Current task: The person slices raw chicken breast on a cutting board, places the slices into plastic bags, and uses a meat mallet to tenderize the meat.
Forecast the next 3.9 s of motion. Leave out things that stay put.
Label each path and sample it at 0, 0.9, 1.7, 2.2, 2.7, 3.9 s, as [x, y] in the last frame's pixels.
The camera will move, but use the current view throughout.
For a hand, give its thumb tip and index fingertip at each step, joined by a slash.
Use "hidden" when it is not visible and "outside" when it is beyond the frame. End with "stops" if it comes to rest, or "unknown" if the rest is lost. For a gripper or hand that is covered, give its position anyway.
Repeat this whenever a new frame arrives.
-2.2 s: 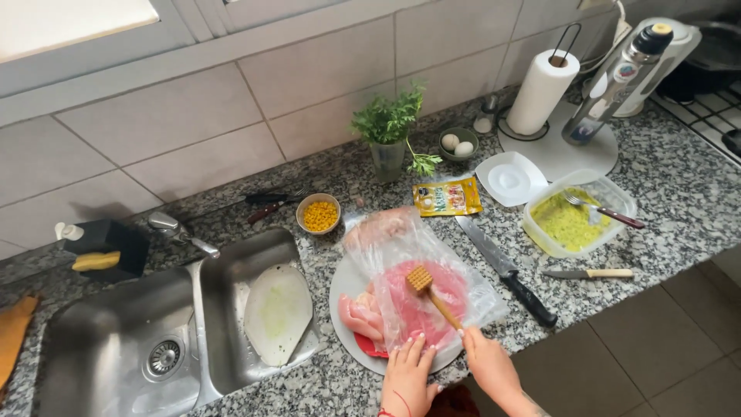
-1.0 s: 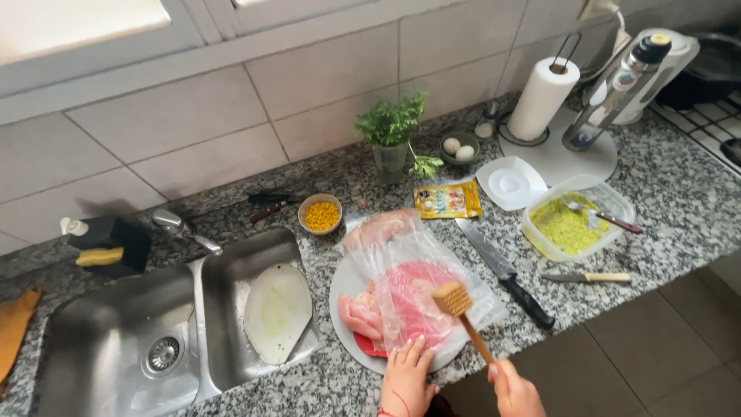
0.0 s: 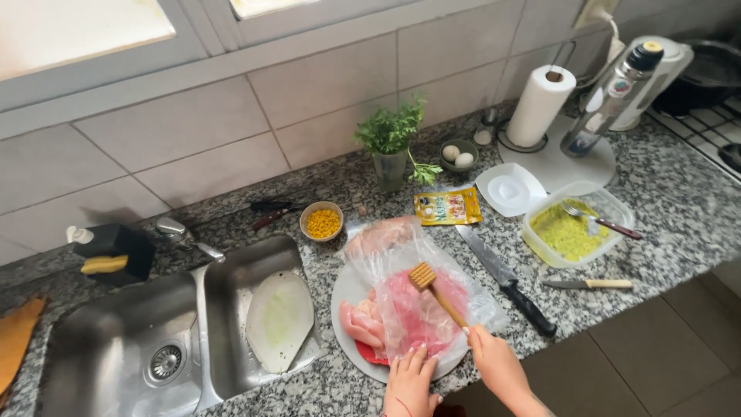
wooden meat mallet: [445, 303] [502, 275] [496, 276] [492, 269] stops
left hand: [438, 401]/[435, 358] [429, 388]/[435, 359] [428, 363]/[435, 351] [432, 358]/[437, 347] [413, 369]/[420, 360] [408, 357]/[418, 340]
right hand: [470, 332]/[473, 349] [521, 306]/[523, 299] [515, 320]/[514, 292] [518, 311]/[511, 289] [517, 320]/[484, 298] [523, 308]/[523, 287]

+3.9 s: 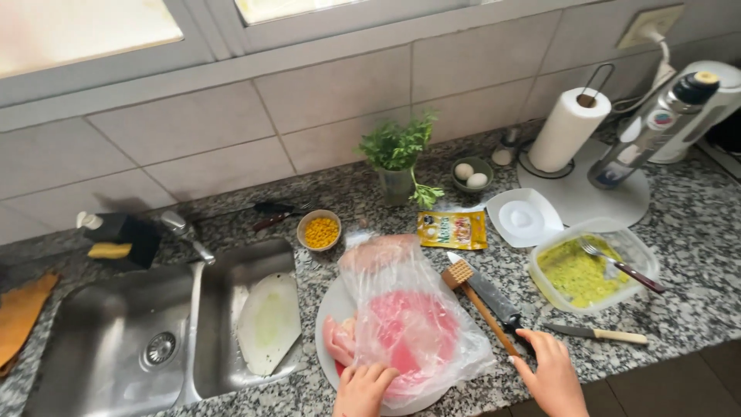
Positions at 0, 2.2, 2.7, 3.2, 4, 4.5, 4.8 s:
yellow mayonnaise pouch: [452, 229] [253, 325] outside hidden hidden hidden hidden
left hand: [383, 389]/[396, 372] [271, 406]/[274, 388] outside unknown
right hand: [513, 356]/[517, 331] [285, 331]/[277, 319] [357, 391]/[354, 391] [534, 338]/[535, 342] [645, 284]/[672, 278] [534, 257]/[531, 247] [510, 241]/[502, 228]

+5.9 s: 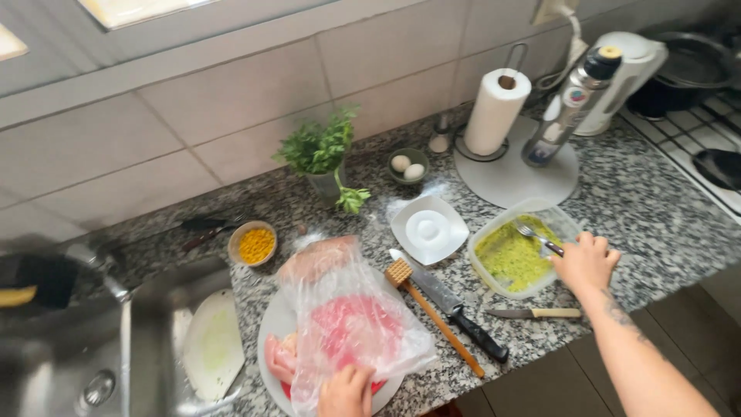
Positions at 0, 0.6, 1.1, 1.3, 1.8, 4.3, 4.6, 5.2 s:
clear plastic bag: [354, 327] [277, 295] [298, 316] stops
fork with dark red handle: [545, 242] [536, 248] [526, 261] [514, 264] stops
glass salt shaker: [440, 136] [440, 136] [440, 136] [440, 136] [440, 136] [438, 144] [477, 147] [482, 271]
flattened raw chicken slice: [365, 334] [365, 334] [365, 334] [368, 350] [370, 354] hidden hidden [372, 346]
left hand: [368, 383]/[373, 373] [282, 310]/[251, 312] [347, 333]/[350, 323] [347, 337]/[349, 323] [360, 330]/[354, 333] unknown
right hand: [548, 260]/[566, 254] [550, 265]/[552, 257] [536, 269]/[543, 252] [521, 294]/[523, 277] [492, 324]/[489, 313] [435, 142]/[443, 128] [476, 139]/[481, 136] [497, 266]/[488, 238]

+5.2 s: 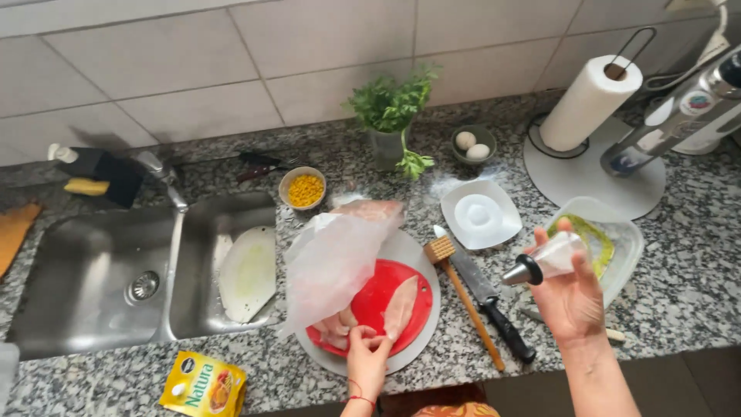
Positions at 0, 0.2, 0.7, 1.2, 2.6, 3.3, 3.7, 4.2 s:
glass salt shaker: [546, 261] [440, 288] [411, 296] [408, 327] [448, 300] [389, 335] [432, 332] [413, 339]
flattened raw chicken slice: [401, 307] [400, 310] [395, 313] [396, 319] [401, 308] [388, 323] [402, 318] [387, 324]
left hand: [391, 337]/[374, 336] [384, 350]/[371, 342] [384, 355]/[378, 346] [394, 340]/[384, 335] [392, 309]/[396, 312] [366, 333]/[365, 341] [399, 307]/[393, 319] [361, 325]/[360, 331]
right hand: [569, 258]/[562, 228] [435, 296]/[452, 256] [404, 300]/[423, 263] [399, 321]/[417, 278] [429, 304]/[460, 255] [386, 334]/[407, 282] [422, 322]/[455, 270] [402, 331]/[427, 278]

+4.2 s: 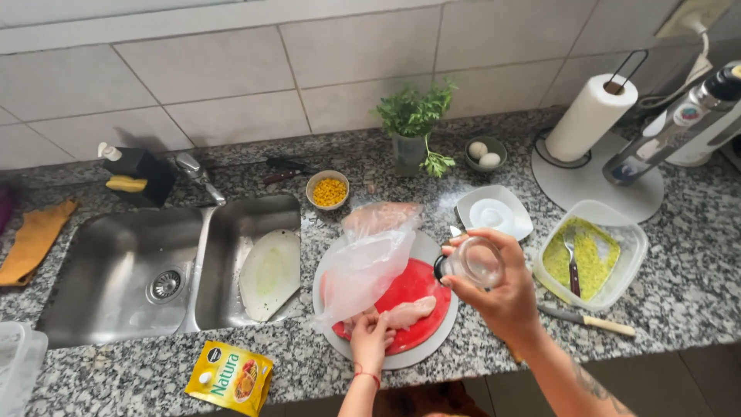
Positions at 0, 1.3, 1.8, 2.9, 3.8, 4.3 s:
fork with dark red handle: [572, 262] [572, 262] [572, 262] [572, 262] [618, 236] [609, 238]
glass salt shaker: [470, 264] [461, 268] [471, 265] [489, 308] [545, 293] [545, 293]
flattened raw chicken slice: [410, 312] [409, 309] [410, 310] [435, 298] hidden hidden
left hand: [385, 312]/[383, 318] [385, 322]/[385, 324] [390, 321]/[385, 325] [431, 298]/[422, 299] [529, 248]/[521, 250] [546, 249]/[539, 251]
right hand: [445, 282]/[468, 237] [444, 287]/[469, 242] [451, 285]/[476, 240] [484, 317]/[482, 296] [639, 248]/[650, 243] [663, 257]/[634, 249]

